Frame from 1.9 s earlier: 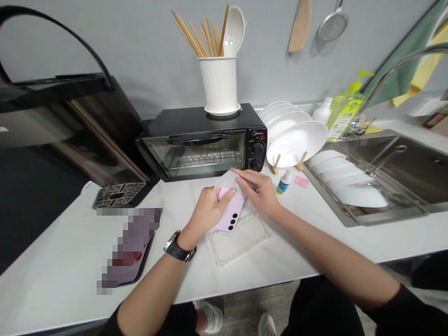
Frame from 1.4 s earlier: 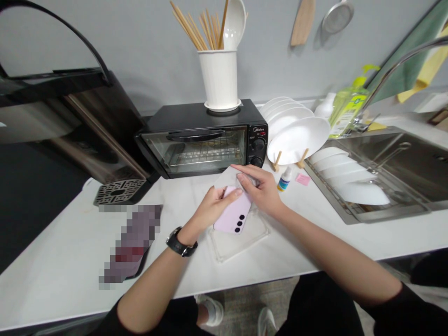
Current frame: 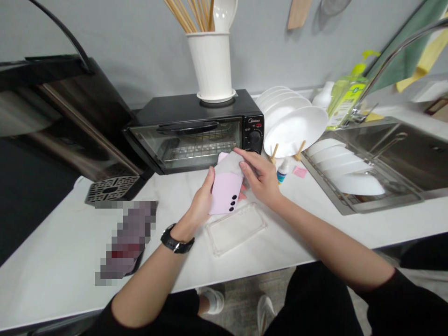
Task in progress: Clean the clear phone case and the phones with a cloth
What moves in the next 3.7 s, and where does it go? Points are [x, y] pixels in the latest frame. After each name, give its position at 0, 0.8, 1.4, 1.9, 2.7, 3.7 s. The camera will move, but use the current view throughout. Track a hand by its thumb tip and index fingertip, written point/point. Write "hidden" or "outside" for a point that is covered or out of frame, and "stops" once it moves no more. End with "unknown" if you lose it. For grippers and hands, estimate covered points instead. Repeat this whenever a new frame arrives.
lilac smartphone: [227, 185] [228, 185] [229, 190] [231, 194] [233, 200] [233, 199]
white cleaning cloth: [230, 164] [232, 162] [230, 167] [231, 168] [230, 177] [230, 172]
right hand: [242, 166]/[231, 153] [244, 163]/[235, 153] [241, 166]/[230, 155] [242, 167]/[230, 158] [237, 172]/[225, 163] [238, 172]/[227, 156]

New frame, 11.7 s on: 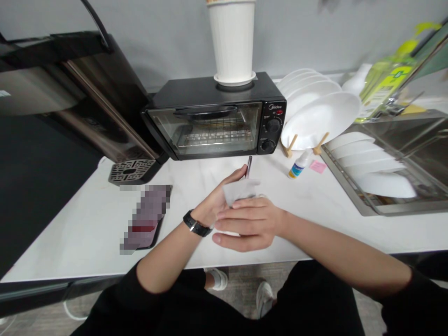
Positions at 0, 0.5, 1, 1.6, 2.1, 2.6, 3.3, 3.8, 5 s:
lilac smartphone: hidden [239, 176] [248, 181] [260, 189] [261, 179] [254, 174] [257, 177] [260, 177] [256, 178]
white cleaning cloth: [242, 191] [238, 181] [242, 192] [271, 177] [267, 168] [261, 166] [264, 167] stops
right hand: [223, 240]/[213, 245] [232, 213]/[217, 210] [234, 201]/[230, 188] [285, 175]/[272, 181] [282, 164]/[268, 156] [275, 163]/[258, 157] [282, 151]/[264, 159] [289, 155]/[264, 161] [278, 152]/[259, 164]

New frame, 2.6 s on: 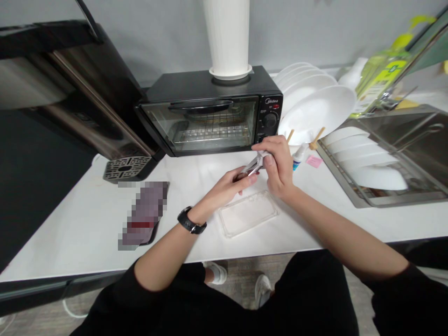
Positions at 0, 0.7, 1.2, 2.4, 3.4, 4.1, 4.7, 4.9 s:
lilac smartphone: [251, 169] [254, 172] [257, 171] [253, 173] [241, 162] [253, 171] [252, 168] [246, 162]
white cleaning cloth: [258, 161] [261, 161] [266, 160] [264, 162] [252, 153] [254, 156] [255, 151] [239, 164]
left hand: [260, 176]/[260, 178] [260, 181]/[259, 169] [260, 183]/[258, 170] [257, 183]/[251, 165] [250, 170]/[242, 158] [252, 185]/[242, 160] [253, 182]/[245, 156] [241, 172]/[235, 155]
right hand: [271, 157]/[255, 151] [278, 145]/[261, 154] [285, 149]/[260, 155] [274, 146]/[256, 159] [263, 153]/[246, 134] [260, 138]/[246, 136] [255, 144]/[247, 145] [236, 174]/[231, 148]

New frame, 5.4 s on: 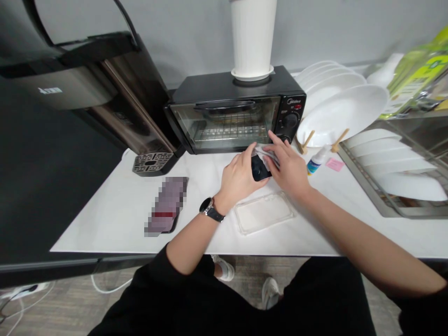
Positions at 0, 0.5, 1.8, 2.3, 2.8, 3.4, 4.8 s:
lilac smartphone: [265, 163] [262, 160] [260, 157] [265, 166] [263, 158] [251, 160] [251, 168]
white cleaning cloth: [267, 155] [259, 161] hidden [259, 167] [265, 157] [258, 163] [249, 160]
left hand: [265, 176]/[255, 144] [257, 171]/[248, 141] [250, 171]/[252, 146] [261, 180]/[260, 150] [265, 170]/[241, 138] [246, 150]/[238, 138] [238, 146]/[240, 145]
right hand: [265, 158]/[258, 144] [252, 174]/[255, 144] [242, 191]/[240, 162] [262, 160]/[274, 136] [270, 149]/[277, 148] [269, 151]/[261, 145] [260, 159]/[263, 146]

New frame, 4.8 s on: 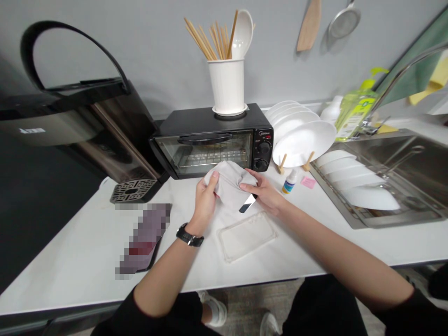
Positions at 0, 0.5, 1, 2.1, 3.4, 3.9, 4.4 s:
lilac smartphone: [234, 191] [235, 185] [238, 187] [236, 194] [244, 199] [245, 200] [242, 197]
white cleaning cloth: [232, 184] [232, 181] [237, 182] [232, 184] [241, 186] stops
left hand: [220, 172]/[223, 170] [221, 171]/[223, 169] [231, 186]/[231, 164] [225, 174]/[230, 177] [226, 176]/[237, 170] [241, 185]/[242, 175] [230, 177]/[238, 174]

